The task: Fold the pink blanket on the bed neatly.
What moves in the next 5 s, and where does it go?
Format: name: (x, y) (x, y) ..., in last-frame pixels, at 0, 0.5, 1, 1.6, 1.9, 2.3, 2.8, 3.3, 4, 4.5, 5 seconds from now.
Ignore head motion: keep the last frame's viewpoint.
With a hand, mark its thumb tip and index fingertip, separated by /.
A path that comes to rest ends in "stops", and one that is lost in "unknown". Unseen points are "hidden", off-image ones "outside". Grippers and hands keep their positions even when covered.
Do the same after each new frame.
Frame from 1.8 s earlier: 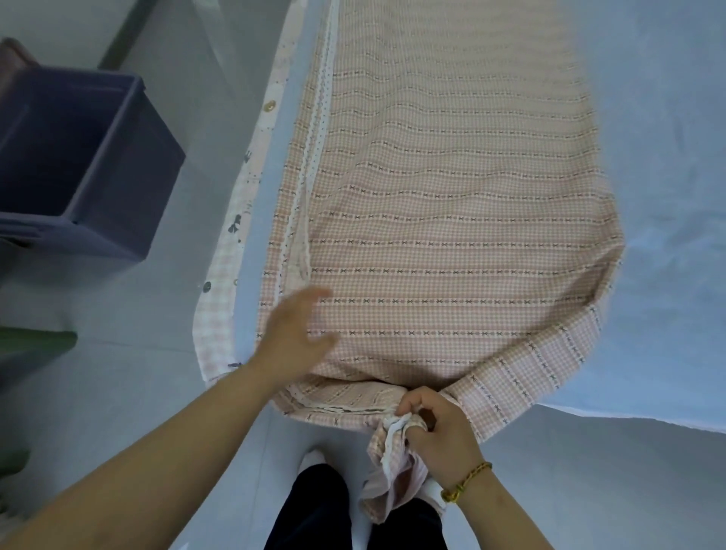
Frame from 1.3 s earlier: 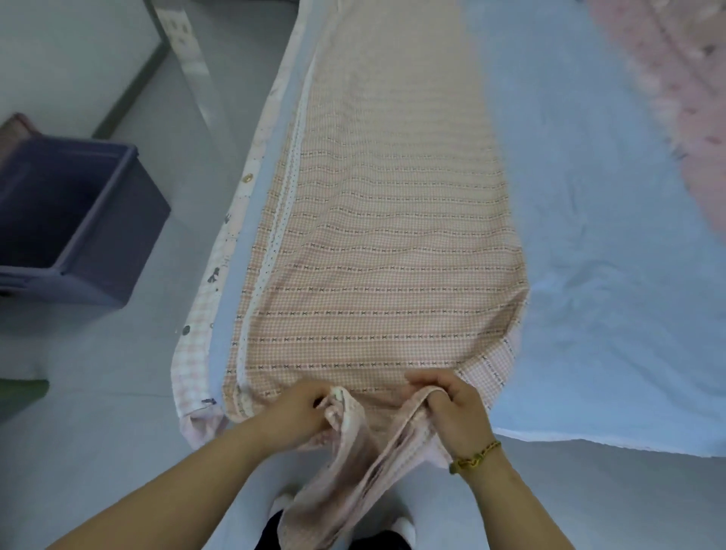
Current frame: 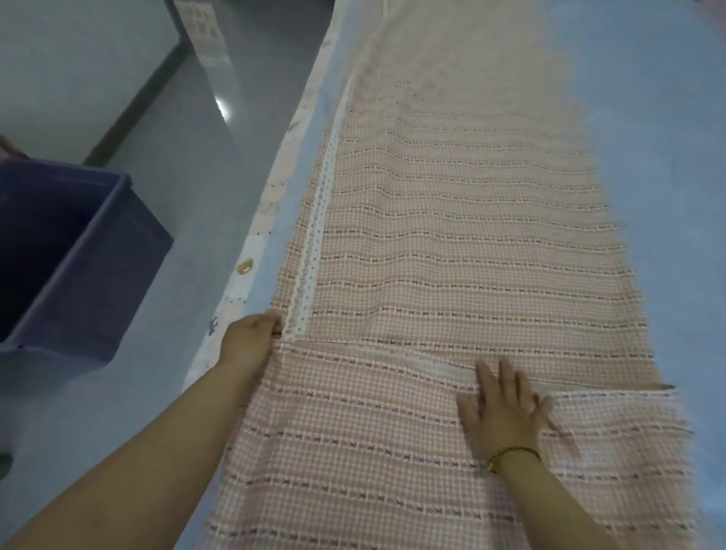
pink checked blanket with lace trim: (454, 278) (449, 283) (457, 286) (450, 319) (451, 320) (432, 326) (497, 360) (528, 377) (541, 374) (493, 337) (483, 312)
left hand: (270, 306)/(287, 327) (299, 271)/(289, 287) (309, 284)/(297, 297) (312, 351)/(285, 359) (297, 349)/(286, 336) (480, 459)/(439, 425) (697, 526)/(702, 501) (569, 444)/(597, 425) (602, 479)/(585, 417) (548, 450)/(484, 374) (347, 371)/(322, 315)
right hand: (461, 384)/(481, 350) (445, 377)/(454, 372) (451, 363)/(456, 383) (567, 409)/(582, 413) (606, 381)/(652, 362) (673, 537)/(663, 526) outside outside outside (703, 514)/(709, 495) (409, 421)/(415, 435)

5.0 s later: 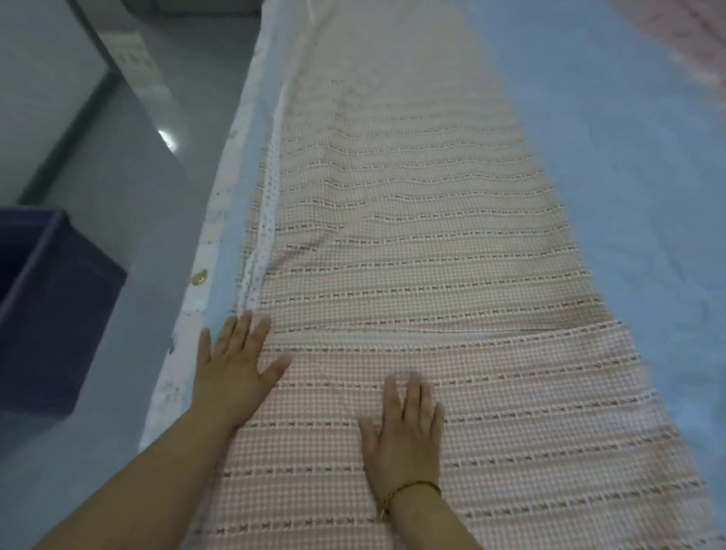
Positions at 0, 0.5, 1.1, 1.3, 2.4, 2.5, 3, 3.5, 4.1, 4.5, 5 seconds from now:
pink checked blanket with lace trim: (425, 278) (344, 249) (362, 208) (360, 185) (342, 133) (342, 139) (358, 137) (365, 97) (350, 21) (353, 50) (359, 17)
left hand: (293, 355)/(267, 307) (216, 326)/(235, 300) (257, 207)/(250, 226) (264, 182)/(252, 193) (237, 139)/(239, 121) (248, 143)/(266, 123) (257, 104)/(272, 100) (270, 88)/(300, 77) outside/(321, 0) (281, 26)/(292, 32) (295, 9)/(303, 2)
right hand: (364, 397)/(380, 414) (296, 352)/(343, 334) (316, 355)/(355, 356) (313, 310)/(370, 332) (234, 199)/(261, 172) (235, 184)/(262, 160) (234, 175)/(257, 165) (252, 118)/(266, 108) (289, 46)/(294, 48) (270, 62)/(279, 66) (274, 35)/(287, 23)

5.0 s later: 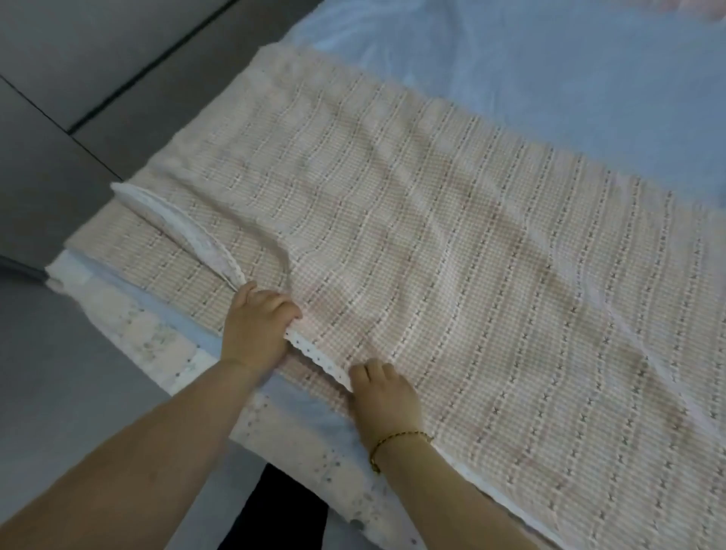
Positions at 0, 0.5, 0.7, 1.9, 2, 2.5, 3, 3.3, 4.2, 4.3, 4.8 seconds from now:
pink checked blanket with lace trim: (465, 284) (382, 235) (369, 228) (244, 184) (235, 181) (239, 184) (272, 210) (311, 236) (501, 283) (501, 274) (488, 241)
left hand: (279, 347)/(292, 331) (177, 293)/(189, 287) (153, 263)/(173, 256) (98, 176)/(106, 180) (88, 168)/(97, 170) (90, 205)/(83, 194) (153, 238)/(170, 237) (168, 238)/(173, 230) (464, 220)/(457, 184) (471, 219)/(457, 184) (469, 209)/(449, 197)
right hand: (351, 448)/(353, 410) (281, 404)/(283, 365) (273, 399)/(285, 362) (142, 262)/(126, 237) (124, 257)/(106, 231) (126, 273)/(131, 264) (170, 257)/(207, 259) (321, 316)/(378, 315) (618, 280)/(661, 266) (603, 255)/(639, 243) (614, 196)/(633, 178)

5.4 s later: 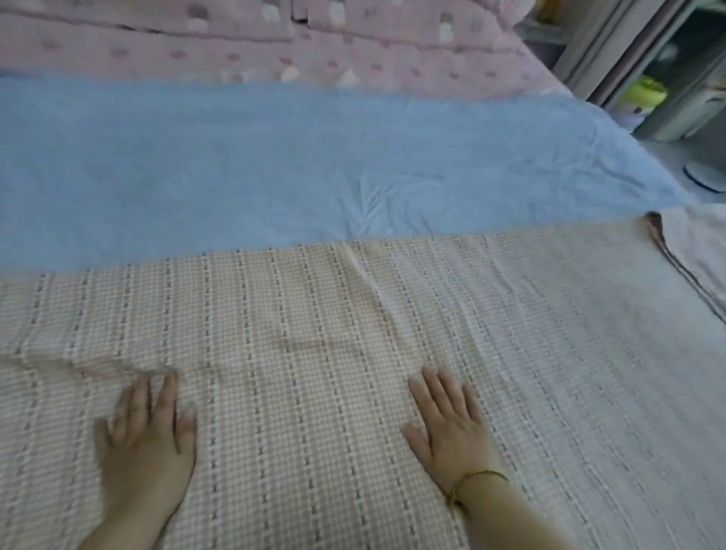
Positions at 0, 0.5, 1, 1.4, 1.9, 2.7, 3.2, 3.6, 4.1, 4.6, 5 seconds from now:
pink checked blanket with lace trim: (363, 386) (641, 365) (712, 365) outside outside outside (708, 348) (667, 368) (680, 376) (668, 394) (687, 422)
left hand: (198, 395)/(173, 376) (635, 385)/(583, 347) (681, 382)/(653, 366) outside outside outside (676, 298)/(653, 263) (628, 288)/(583, 263) (632, 315)/(598, 308) (719, 480)/(640, 418) outside/(659, 462)
right hand: (397, 404)/(415, 389) (694, 393)/(644, 366) outside outside outside outside outside/(712, 368) (711, 471)/(693, 433) outside/(720, 471) outside outside

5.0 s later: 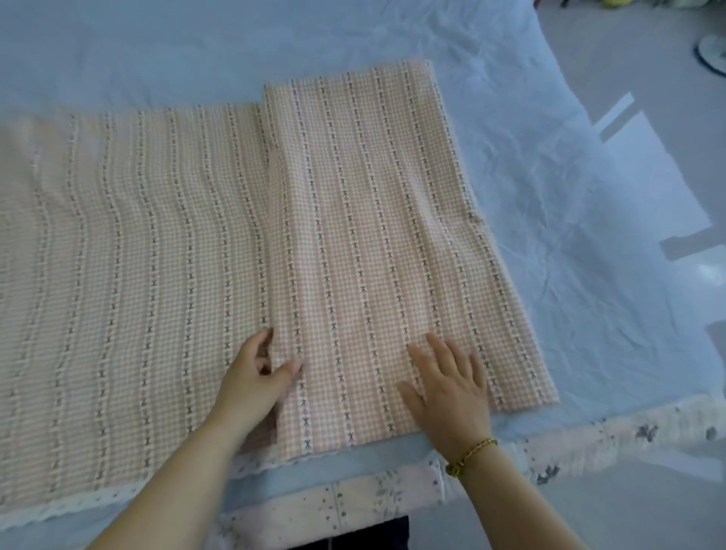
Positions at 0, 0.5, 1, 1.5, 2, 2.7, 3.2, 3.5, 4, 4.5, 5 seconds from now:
pink checked blanket with lace trim: (278, 278) (301, 254) (285, 225) (280, 232) (279, 226) (296, 245) (337, 212) (320, 212) (81, 287) (12, 318) (21, 298)
left hand: (300, 351)/(273, 320) (289, 155)/(264, 133) (254, 116)/(219, 93) (287, 218)/(244, 177) (337, 269)/(311, 227) (424, 220)/(411, 200) (458, 220)/(471, 196) (411, 198)/(423, 159) (74, 195)/(68, 136) (6, 238)/(18, 227) outside
right hand: (404, 379)/(408, 331) (395, 281)/(413, 247) (385, 251)/(406, 222) (378, 249)/(400, 221) (469, 320)/(504, 292) (485, 301)/(478, 298) (494, 344)/(495, 284) (424, 385)/(408, 304) (29, 460)/(12, 386) outside (170, 312)/(203, 264)

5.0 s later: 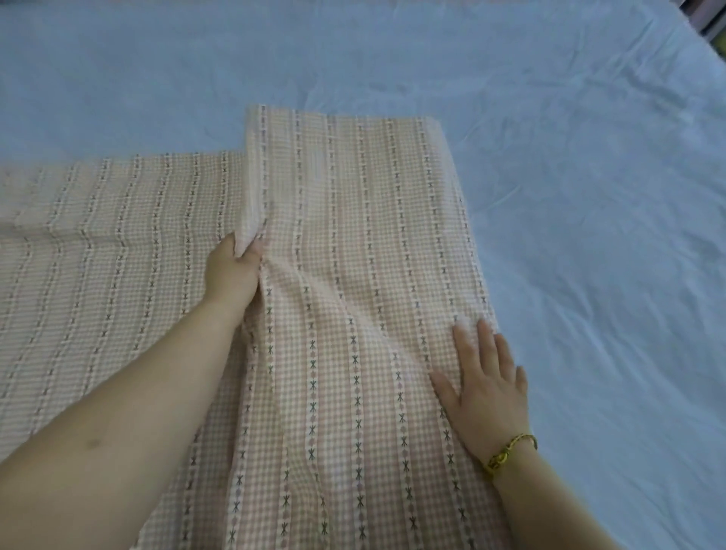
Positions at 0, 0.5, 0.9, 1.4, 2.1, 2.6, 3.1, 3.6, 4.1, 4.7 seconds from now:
pink checked blanket with lace trim: (295, 329) (266, 332) (257, 339) (264, 334) (279, 276) (291, 295) (302, 311) (273, 334) outside outside
left hand: (258, 235)/(260, 227) (285, 340)/(254, 312) (264, 404)/(214, 377) (329, 363)/(291, 321) (282, 240)/(254, 204) (294, 242)/(268, 215) (534, 383)/(471, 322) (471, 347)/(447, 292) outside outside
right hand: (437, 361)/(463, 313) (429, 354)/(451, 313) (428, 362)/(449, 319) (422, 358)/(421, 303) (309, 216)/(325, 175) (457, 240)/(473, 223) (444, 184)/(445, 188) (444, 162)/(446, 158) (75, 1)/outside outside/(1, 203)

